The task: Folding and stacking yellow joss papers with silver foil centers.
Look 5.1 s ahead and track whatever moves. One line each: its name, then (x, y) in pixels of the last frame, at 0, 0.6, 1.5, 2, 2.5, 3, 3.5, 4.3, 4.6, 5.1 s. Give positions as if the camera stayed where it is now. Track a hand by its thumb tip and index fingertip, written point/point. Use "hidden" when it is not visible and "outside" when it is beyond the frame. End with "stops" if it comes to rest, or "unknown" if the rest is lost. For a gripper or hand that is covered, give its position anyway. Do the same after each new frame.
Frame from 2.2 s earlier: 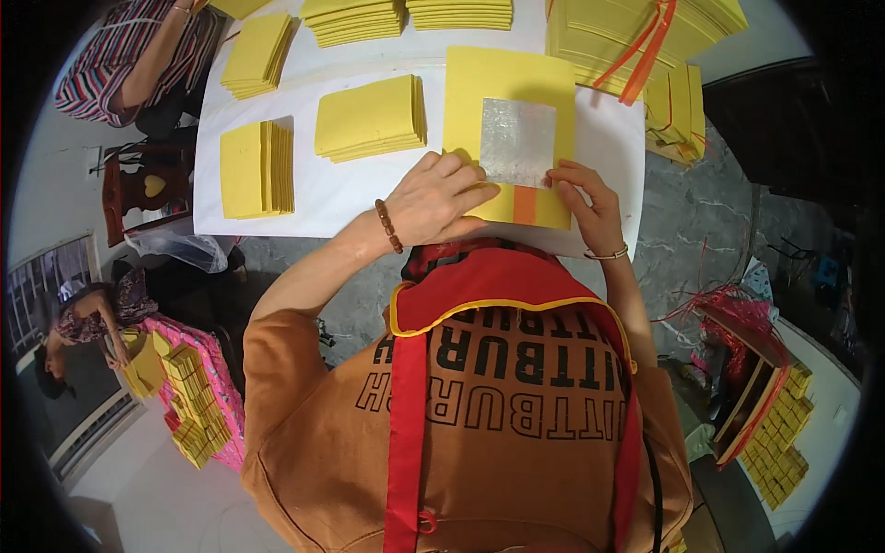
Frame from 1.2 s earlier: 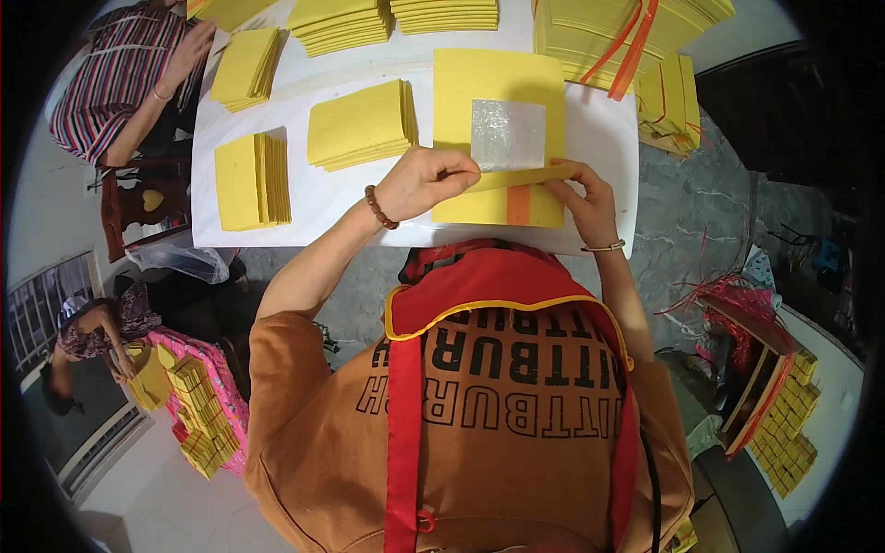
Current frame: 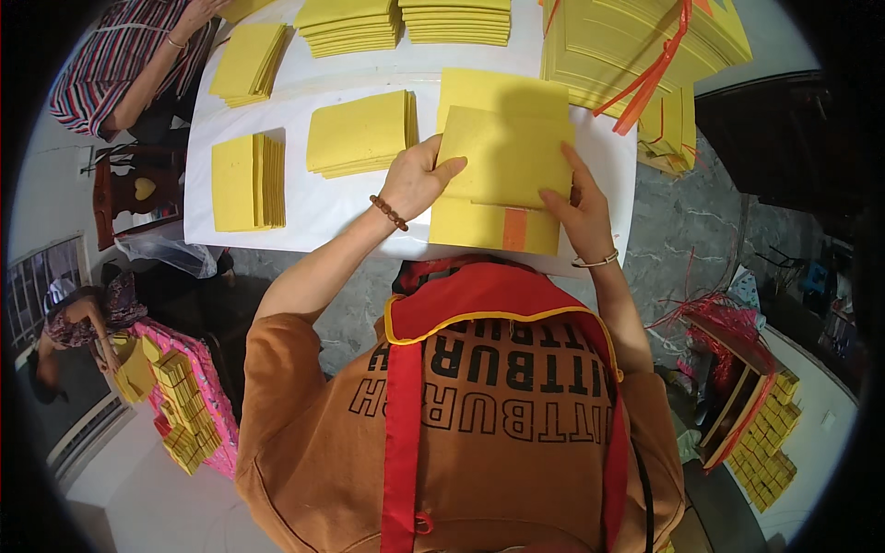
yellow joss paper bundle with silver foil: (507, 158) (504, 156) (503, 159) (503, 158) (367, 101) (368, 131) (365, 131) (357, 128) stops
left hand: (462, 161)/(453, 157) (462, 153)/(453, 140) (509, 197)/(523, 157) (499, 201)/(524, 162) (355, 128)/(367, 91) (370, 165)/(381, 132) (378, 157)/(382, 132) (473, 239)/(479, 212) (475, 219)/(470, 216) (472, 209)/(467, 210)
right hand: (545, 188)/(560, 146) (545, 179)/(555, 149) (512, 243)/(516, 205) (601, 197)/(584, 170) (605, 199)/(593, 182) (584, 200)/(577, 185) (570, 199)/(567, 183) (552, 195)/(545, 182) (558, 189)/(548, 177) (567, 184)/(552, 173)

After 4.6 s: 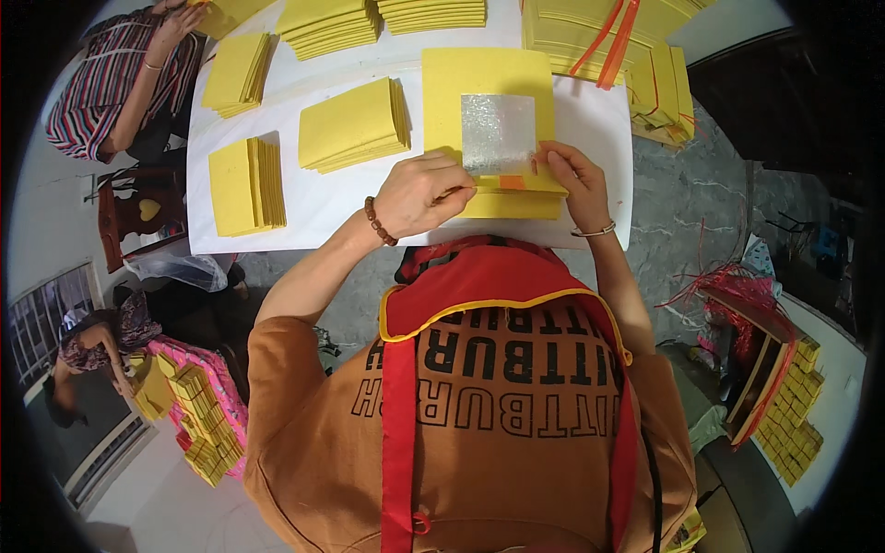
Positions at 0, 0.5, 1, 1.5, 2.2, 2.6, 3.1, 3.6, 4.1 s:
yellow joss paper bundle with silver foil: (492, 130) (493, 133) (494, 134) (489, 159) (487, 130) (486, 130) (485, 135) (487, 128) (483, 126)
left hand: (468, 193)/(463, 191) (465, 184)/(460, 186) (449, 200)/(466, 157) (442, 203)/(456, 180) (445, 131)/(439, 126) (448, 125)/(425, 101) (507, 162)/(508, 114) (491, 160)/(499, 120) (477, 158)/(495, 122)
right hand: (551, 157)/(541, 146) (560, 150)/(544, 142) (545, 172)/(542, 153) (545, 205)/(539, 189) (532, 145)/(543, 110) (533, 147)/(539, 124) (530, 150)/(538, 124) (497, 216)/(498, 169) (576, 156)/(569, 124)

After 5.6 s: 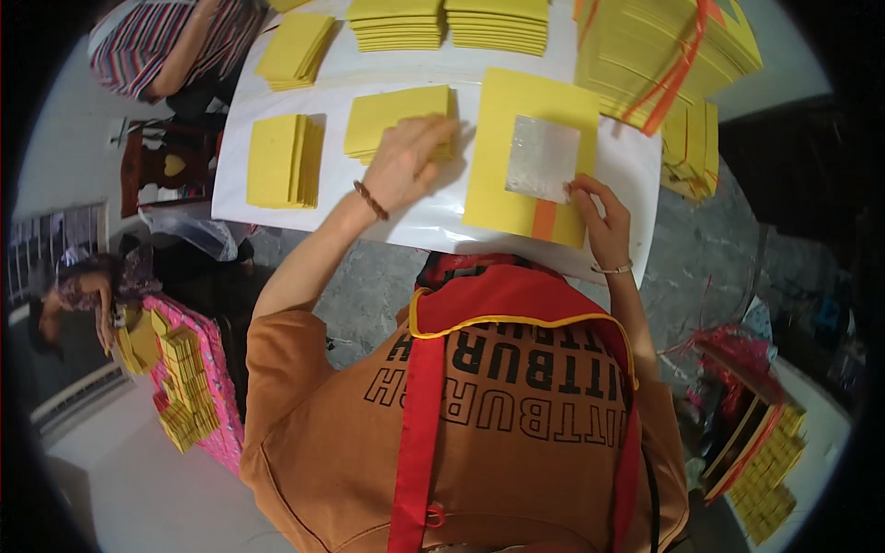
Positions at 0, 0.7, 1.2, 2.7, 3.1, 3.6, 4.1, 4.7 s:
yellow joss paper bundle with silver foil: (535, 158) (535, 156) (535, 156) (535, 154) (533, 153) (531, 156) (531, 156) (455, 97)
left hand: (434, 169)/(453, 124) (516, 216)/(512, 207) (509, 205)/(509, 202) (492, 151)/(489, 151) (496, 147)/(494, 140) (542, 178)/(552, 136) (536, 188)/(549, 142) (438, 122)/(463, 86)
right hand: (581, 194)/(577, 181) (582, 190)/(575, 178) (587, 186)/(577, 175) (568, 174)/(582, 144) (566, 168)/(576, 144) (566, 170)/(577, 145) (533, 226)/(556, 177) (627, 189)/(617, 167)

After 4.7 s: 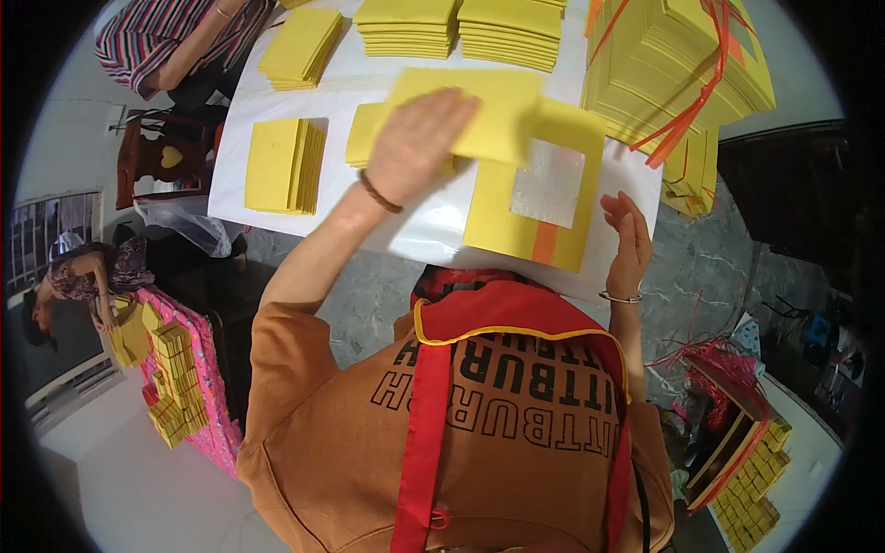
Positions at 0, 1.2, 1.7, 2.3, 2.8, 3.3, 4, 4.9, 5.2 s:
yellow joss paper bundle with silver foil: (463, 115) (397, 125) stops
yellow joss paper bundle with silver foil: (539, 184) (539, 184) (543, 181) (543, 181) (542, 180) (542, 205) (538, 181) (542, 176) (538, 185)
left hand: (444, 138)/(472, 104) (474, 227)/(498, 189) (508, 250)/(516, 237) (507, 226)/(504, 222) (509, 212)/(505, 213) (472, 222)/(492, 208) (493, 175)/(486, 158) (543, 203)/(561, 169) (523, 234)/(543, 203)
right hand: (627, 214)/(619, 191) (570, 217)/(570, 202) (573, 213)/(569, 199) (590, 205)/(570, 198) (584, 218)/(575, 199) (585, 249)/(579, 230) (576, 203)/(585, 177) (533, 241)/(548, 196) (523, 254)/(538, 210)

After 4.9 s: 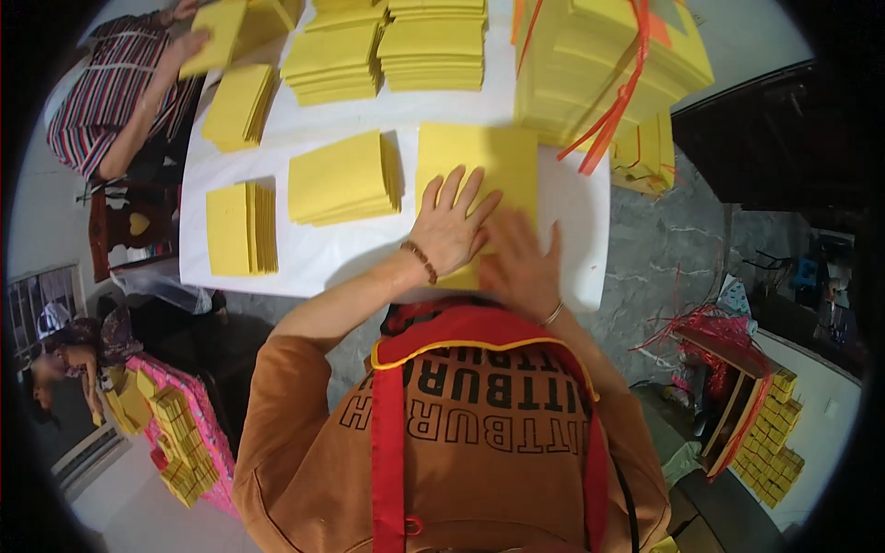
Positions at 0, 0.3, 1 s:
yellow joss paper bundle with silver foil: (476, 207) (475, 215) (340, 171)
left hand: (485, 229)/(498, 193) (471, 264)/(485, 230) (328, 190)/(337, 161)
right hand: (483, 268)/(489, 223) (476, 281)/(483, 236) (548, 235)/(542, 220)

